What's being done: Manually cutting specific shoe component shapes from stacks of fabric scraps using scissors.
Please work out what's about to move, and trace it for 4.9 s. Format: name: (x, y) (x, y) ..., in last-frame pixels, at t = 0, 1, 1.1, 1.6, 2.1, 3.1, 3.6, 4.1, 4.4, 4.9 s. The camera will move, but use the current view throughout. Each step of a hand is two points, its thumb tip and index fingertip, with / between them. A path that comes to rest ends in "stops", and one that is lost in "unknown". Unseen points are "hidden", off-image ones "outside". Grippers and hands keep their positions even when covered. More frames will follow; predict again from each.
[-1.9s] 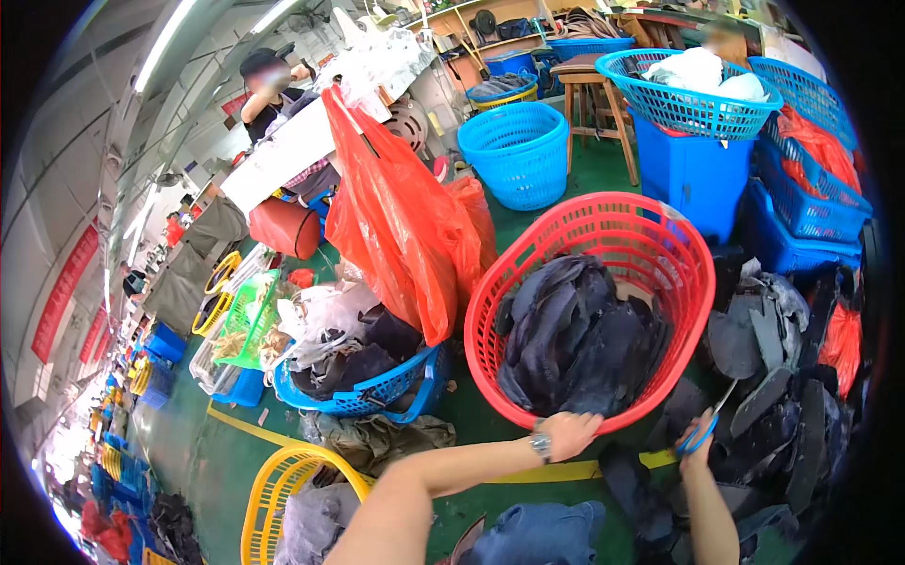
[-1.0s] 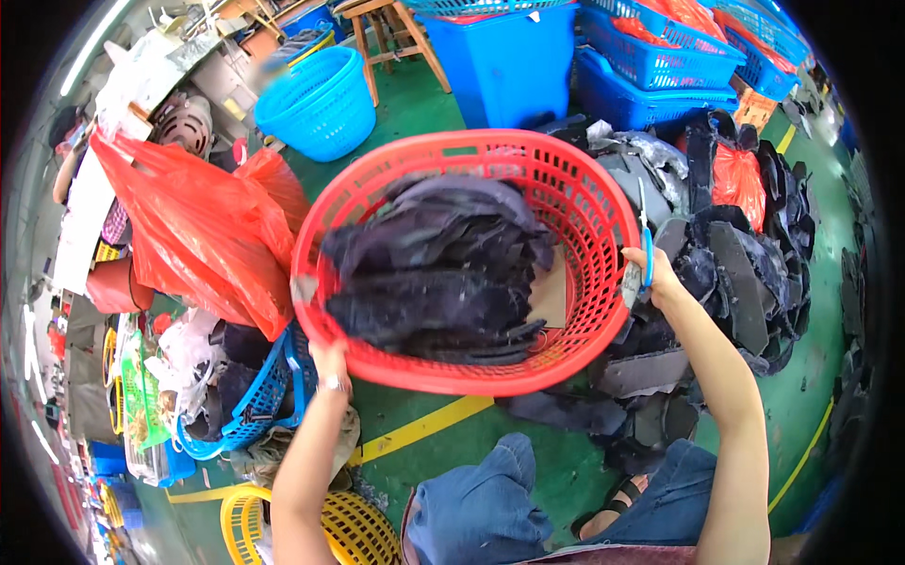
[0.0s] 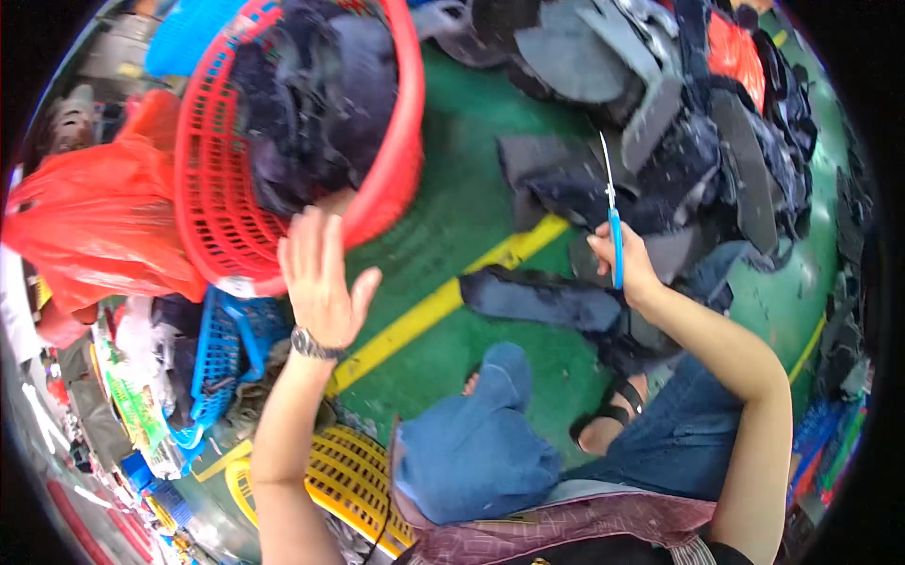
red plastic basket: (297, 148) (331, 148) stops
blue-handled scissors: (614, 215) (545, 341) (537, 337) (549, 334) (558, 336) (521, 328) (596, 358) (556, 338) (554, 319) (553, 333)
stack of grey fur-lined fabric pieces: (540, 298) (453, 319) (453, 321) (443, 297) (459, 317) (457, 318) (576, 267) (473, 274) (477, 290) (464, 290)
left hand: (372, 267)/(331, 217) (453, 315)/(438, 309) (454, 318)/(441, 311) (453, 320)/(459, 300) (465, 303)/(454, 292) (455, 295)/(450, 289) (583, 260)/(578, 237) (454, 275)/(454, 258) (466, 281)/(461, 259) (446, 299)/(449, 283)
right hand: (591, 239)/(599, 234) (538, 356)/(557, 350) (529, 347)/(548, 344) (538, 343)/(562, 338) (551, 349)/(567, 347) (515, 333)/(520, 346) (589, 364)/(588, 383) (552, 343)/(544, 363) (554, 316)/(540, 344) (552, 337)/(538, 358)

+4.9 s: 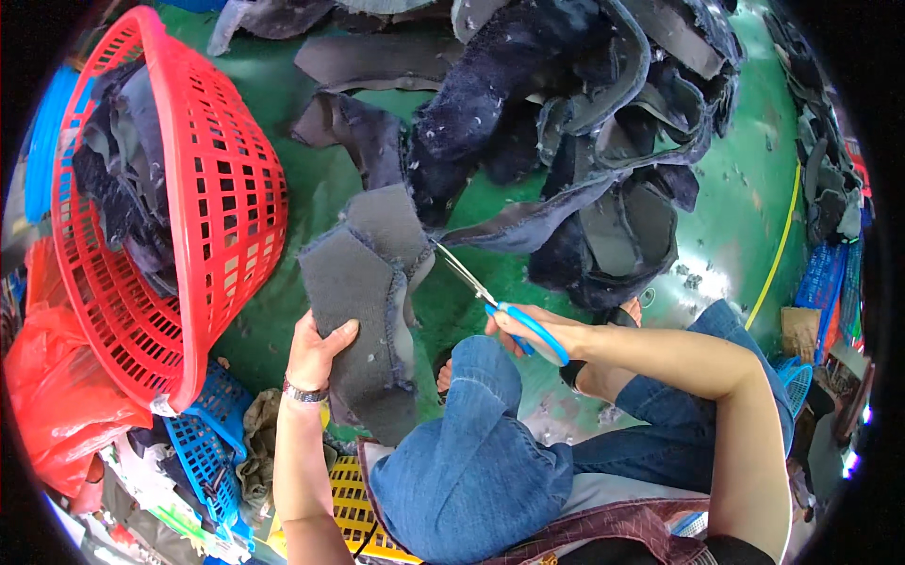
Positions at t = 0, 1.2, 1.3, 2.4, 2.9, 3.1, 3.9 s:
blue-handled scissors: (498, 307) (561, 197) (554, 191) (654, 213) (622, 130) (578, 140) (455, 279)
stack of grey fur-lined fabric pieces: (362, 311) (336, 202) (340, 196) (504, 188) (431, 161) (427, 178) (333, 306)
left hand: (354, 323)/(352, 301) (332, 245)/(322, 213) (327, 233)/(320, 199) (471, 167)/(491, 172) (382, 178)/(397, 133) (391, 216)/(403, 181) (300, 315)/(306, 289)
right hand: (495, 318)/(493, 339) (572, 233)/(576, 199) (568, 224)/(569, 192) (629, 225)/(638, 228) (553, 135)/(573, 132) (517, 149)/(526, 146) (451, 294)/(463, 313)

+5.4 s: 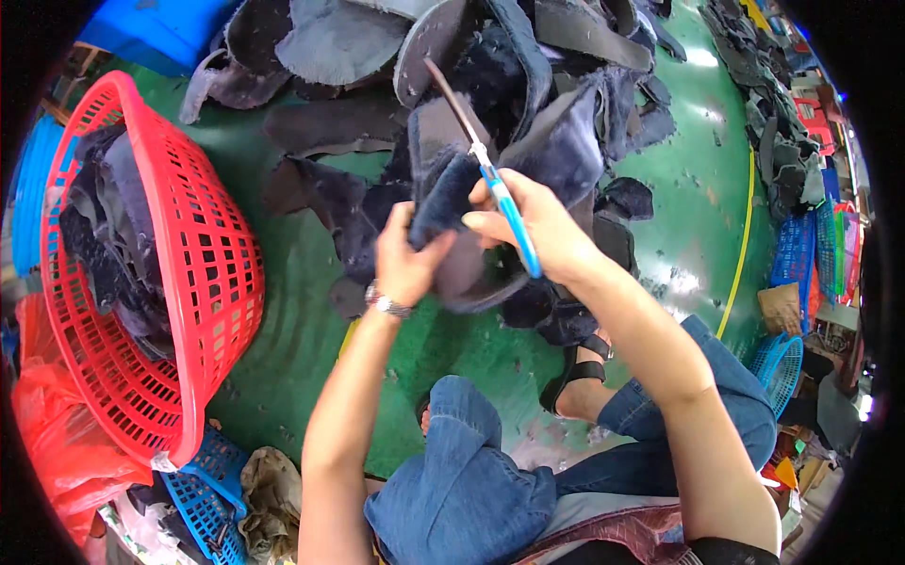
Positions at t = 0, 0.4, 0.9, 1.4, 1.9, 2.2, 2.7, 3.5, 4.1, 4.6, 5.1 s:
blue-handled scissors: (488, 171) (494, 265) (528, 210) (542, 233) (593, 181) (540, 284) (469, 317) (544, 285) (526, 293) (495, 303) (633, 220)
stack of grey fur-lined fabric pieces: (450, 212) (384, 265) (232, 305) (81, 263) (116, 265) stops
stack of dark navy fur-lined fabric pieces: hidden hidden (489, 127) (489, 127) (483, 162) (368, 315) (358, 355) (459, 328) (357, 316) (361, 361) (487, 237)
left hand: (452, 240)/(424, 215) (371, 268)/(347, 242) (166, 336)/(152, 308) (58, 216)/(22, 222) (537, 149)/(516, 127) (359, 324)/(343, 320) (371, 357)/(355, 356) (444, 340)/(427, 324) (359, 339)/(360, 339) (379, 377)/(396, 331) (494, 225)/(492, 210)
right hand: (479, 217)/(484, 205) (493, 273)/(488, 307) (533, 206)/(523, 248) (543, 243)/(545, 262) (577, 194)/(584, 200) (543, 304)/(540, 307) (465, 333)/(486, 339) (540, 294)/(536, 295) (532, 304)/(534, 317) (494, 323)/(515, 324) (618, 243)/(624, 234)

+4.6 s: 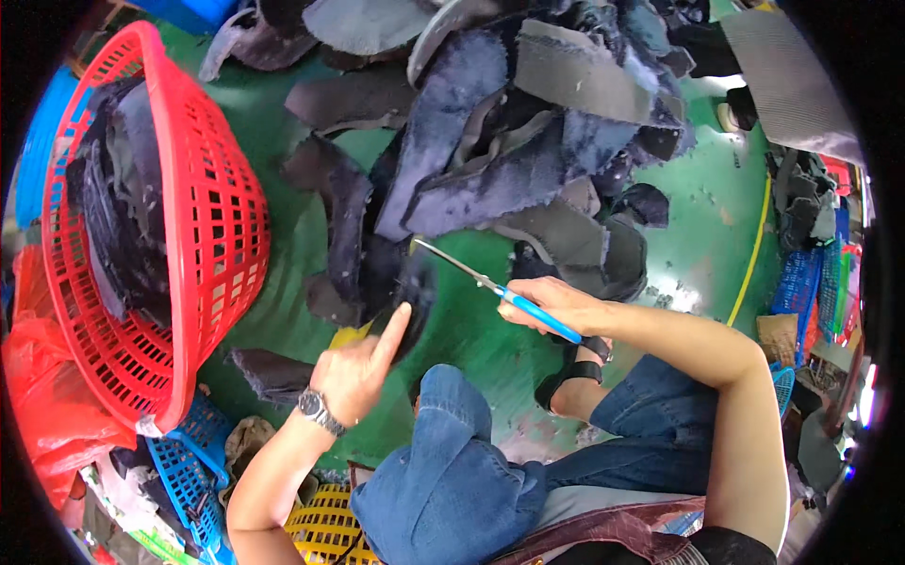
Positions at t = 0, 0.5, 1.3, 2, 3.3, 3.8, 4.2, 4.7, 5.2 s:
blue-handled scissors: (503, 292) (650, 226) (486, 351) (441, 335) (526, 334) (500, 299) (533, 285) (664, 170) (545, 302)
stack of dark navy fur-lined fabric pieces: (361, 339) (498, 224) (353, 372) (350, 366) (382, 327) (365, 316) (400, 355) (500, 187) (341, 373)
left hand: (376, 358)/(400, 311) (509, 213)/(507, 197) (352, 395)/(350, 381) (356, 389)/(350, 377) (384, 340)/(388, 327) (393, 329)/(395, 320) (446, 361)/(485, 322) (542, 162)/(555, 133) (338, 387)/(333, 376)
right hand: (501, 313)/(520, 316) (632, 247)/(639, 239) (479, 365)/(502, 378) (432, 350)/(466, 359) (523, 350)/(532, 356) (493, 311)/(508, 334) (531, 300)/(549, 312) (658, 175)/(652, 198) (549, 334)/(558, 324)

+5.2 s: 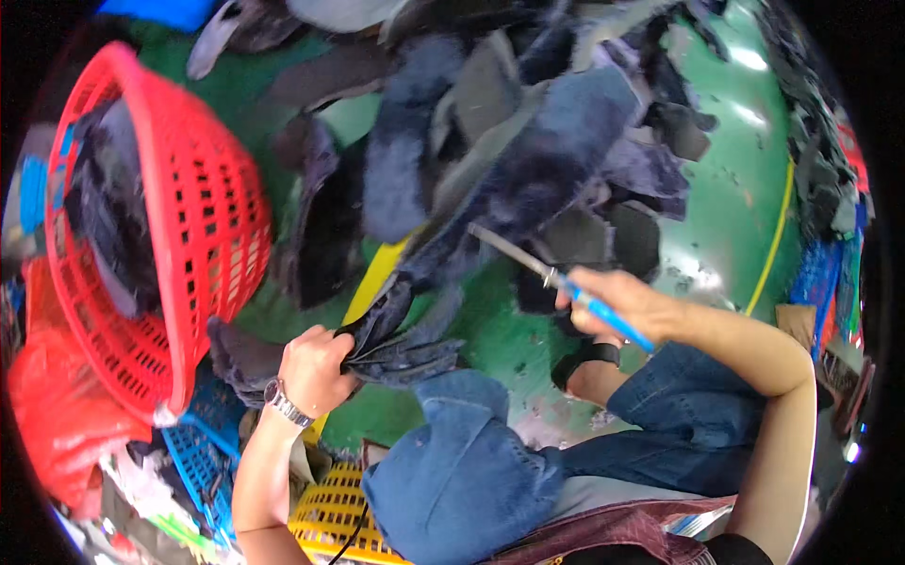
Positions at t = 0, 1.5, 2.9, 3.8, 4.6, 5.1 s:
blue-handled scissors: (563, 284) (651, 220) (792, 178) (417, 346) (566, 247) (502, 255)
stack of dark navy fur-lined fabric pieces: (353, 353) (107, 246) stops
stack of dark navy fur-lined fabric pieces: hidden hidden (618, 224) (347, 362) (416, 257) (386, 305)
left hand: (347, 370)/(342, 359) (425, 140)/(424, 118) (540, 222)/(553, 200) (335, 368)/(321, 383) (431, 269)/(423, 253) (400, 311)/(401, 304)
right hand: (567, 318)/(577, 306) (632, 235)/(623, 243) (749, 178)/(736, 159) (410, 363)/(448, 370) (561, 268)/(581, 265) (501, 278)/(538, 271)

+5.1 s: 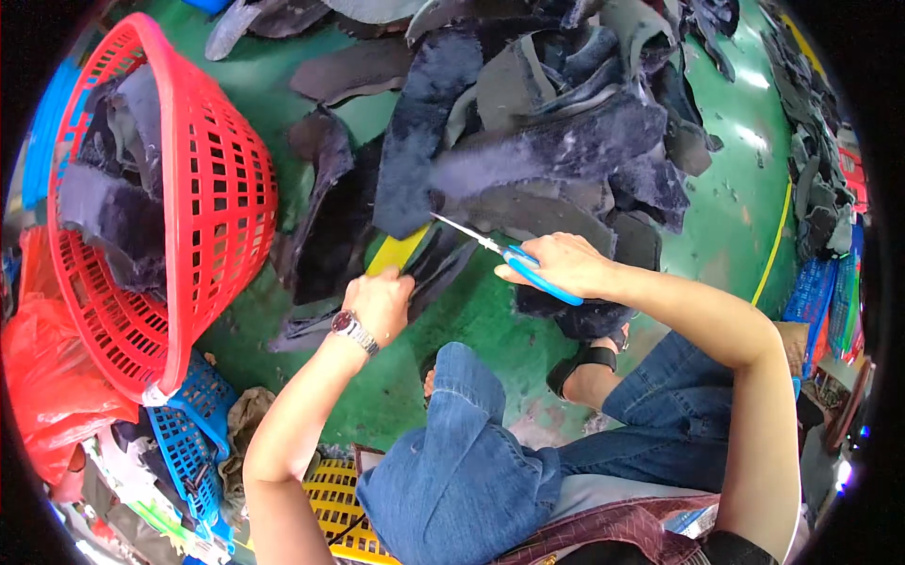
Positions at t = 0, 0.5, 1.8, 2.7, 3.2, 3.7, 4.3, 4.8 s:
blue-handled scissors: (506, 253) (674, 242) (575, 267) (559, 211) (551, 220) (659, 227) (693, 194) (551, 252)
stack of dark navy fur-lined fabric pieces: (389, 297) (540, 142) (353, 144) (441, 182) (439, 208) (555, 223) (551, 189) (408, 322)
left hand: (403, 303)/(403, 297) (545, 156)/(555, 131) (361, 218)/(346, 182) (435, 194)/(423, 161) (435, 213)/(415, 185) (471, 261)/(478, 169) (530, 196)/(540, 179) (387, 337)/(400, 315)
right hand: (505, 274)/(540, 271) (670, 249)/(665, 268) (560, 279)/(577, 295) (553, 215)/(554, 253) (545, 223)/(550, 264) (650, 226)/(637, 244) (693, 201)/(675, 222) (553, 285)/(574, 262)

